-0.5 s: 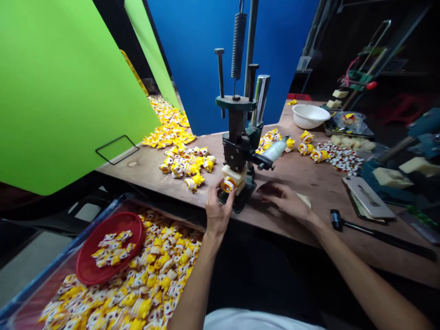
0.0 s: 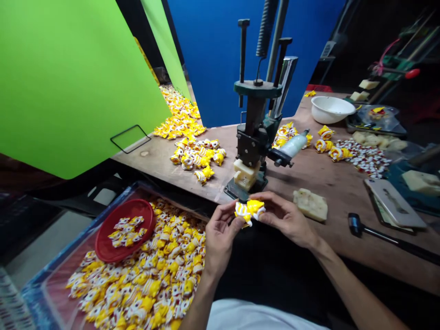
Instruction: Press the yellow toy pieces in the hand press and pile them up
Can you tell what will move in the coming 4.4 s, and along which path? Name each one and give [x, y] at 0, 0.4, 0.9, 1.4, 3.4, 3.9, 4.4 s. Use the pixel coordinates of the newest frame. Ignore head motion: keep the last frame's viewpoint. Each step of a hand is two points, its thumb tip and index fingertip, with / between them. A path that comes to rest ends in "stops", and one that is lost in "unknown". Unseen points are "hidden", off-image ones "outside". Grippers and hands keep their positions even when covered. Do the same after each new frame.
hand press lever with translucent sleeve: [294, 146] [294, 146] [294, 146] [294, 146] [296, 132] [293, 149] [293, 149]
yellow and white toy piece: [249, 211] [255, 213] [229, 194] [188, 174] hidden hidden hidden
yellow and white toy piece: [339, 153] [339, 153] [339, 153] [321, 163] [239, 181] [210, 176] hidden
left hand: [243, 217]/[237, 204] [258, 227]/[250, 207] [224, 196]/[235, 196] [190, 177]/[182, 168] [249, 186]/[238, 179] [219, 186]/[206, 176] [200, 166]/[184, 157]
right hand: [259, 217]/[253, 196] [265, 211]/[258, 197] unknown

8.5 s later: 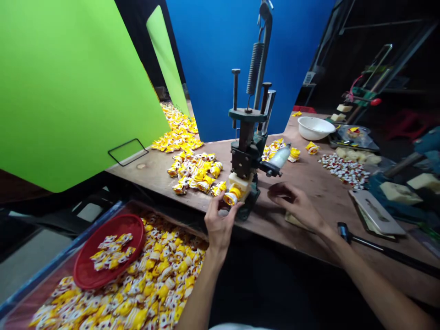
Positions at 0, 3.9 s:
left hand: [239, 203]/[226, 195] [255, 140]/[249, 145]
right hand: [269, 200]/[268, 194] [336, 160]/[336, 151]

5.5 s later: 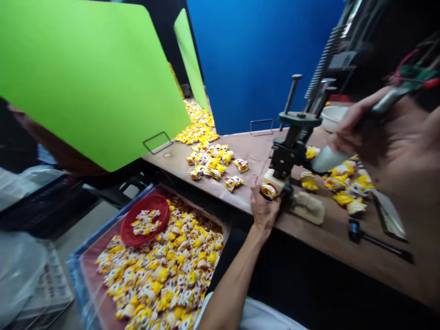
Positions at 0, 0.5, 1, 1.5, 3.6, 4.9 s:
hand press lever with translucent sleeve: [330, 158] [321, 176] [323, 151] [323, 151] [323, 151] [302, 160]
yellow and white toy piece: hidden [267, 190] [227, 171] hidden hidden hidden
yellow and white toy piece: hidden hidden hidden hidden [302, 197] [261, 185]
right hand: outside/[353, 124] [322, 177]/[310, 174] [298, 181]/[306, 178] [288, 215]/[282, 196] [304, 195]/[306, 190] [347, 118]/[314, 149]

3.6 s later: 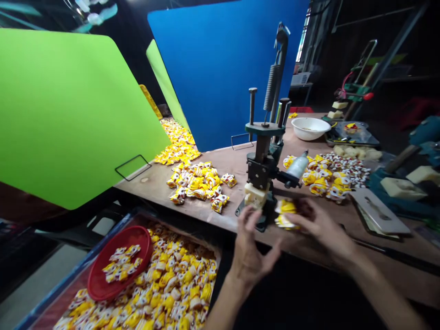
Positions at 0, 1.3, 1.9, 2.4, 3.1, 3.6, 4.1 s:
hand press lever with translucent sleeve: [298, 166] [279, 182] [296, 167] stops
yellow and white toy piece: [287, 214] [246, 206] [216, 193] hidden hidden hidden hidden
yellow and white toy piece: hidden hidden [315, 188] [302, 198] [248, 200] [244, 203] [239, 206]
left hand: [265, 233]/[250, 210] [258, 208]/[249, 199] [208, 192]/[212, 196] [214, 198]/[203, 190] [255, 205]/[246, 193] unknown
right hand: [288, 212]/[290, 205] [309, 141]/[288, 169] [315, 189]/[316, 187] [299, 206]/[300, 198] [303, 195]/[303, 191] unknown

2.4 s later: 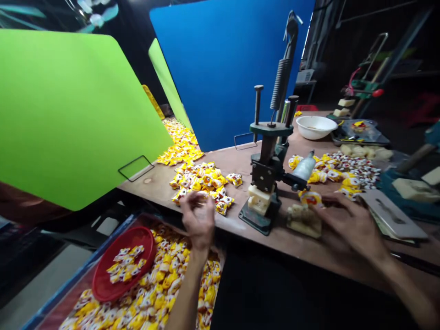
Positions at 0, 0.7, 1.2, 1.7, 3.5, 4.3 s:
hand press lever with translucent sleeve: [305, 168] [305, 168] [304, 166] [303, 165] [319, 169] [304, 170]
yellow and white toy piece: [311, 199] [254, 200] [250, 203] [245, 206] hidden hidden
left hand: [219, 198]/[208, 189] [261, 206]/[251, 193] unknown
right hand: [308, 207]/[309, 199] [313, 196]/[312, 191] unknown

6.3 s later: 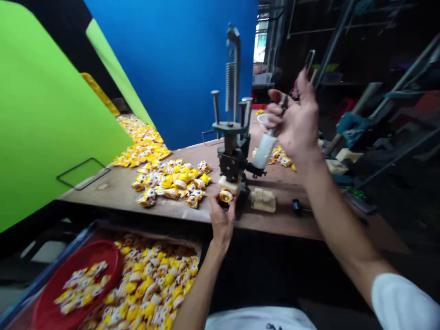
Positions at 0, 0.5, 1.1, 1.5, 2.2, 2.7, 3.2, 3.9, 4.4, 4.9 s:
hand press lever with translucent sleeve: [264, 151] [266, 163] [266, 163] [266, 163] [266, 163] [266, 163] [266, 163] [266, 163] [266, 163] hidden
yellow and white toy piece: [225, 196] [184, 220] hidden hidden hidden hidden hidden hidden hidden hidden
bunch of yellow and white toy pieces: hidden [180, 191] [177, 189] [183, 189] [182, 197] [176, 208] [158, 305] hidden hidden hidden
bunch of yellow and white toy pieces: hidden hidden [152, 182] [152, 182] [152, 182] [152, 182] [152, 182] [152, 182] [152, 182] [166, 176]
left hand: [235, 199]/[223, 194] [186, 216]/[176, 207] [175, 203]/[157, 189] [182, 210]/[171, 185] [181, 206]/[173, 190] [174, 215]/[166, 203] [156, 306]/[148, 302] outside [187, 304]/[190, 287] [167, 191]/[157, 170]
right hand: [293, 94]/[265, 121] [254, 192]/[258, 186] [185, 208]/[192, 187] [185, 207]/[190, 188] [190, 212]/[189, 194] [181, 223]/[177, 200] [169, 311]/[158, 287] [201, 277]/[198, 272] unknown

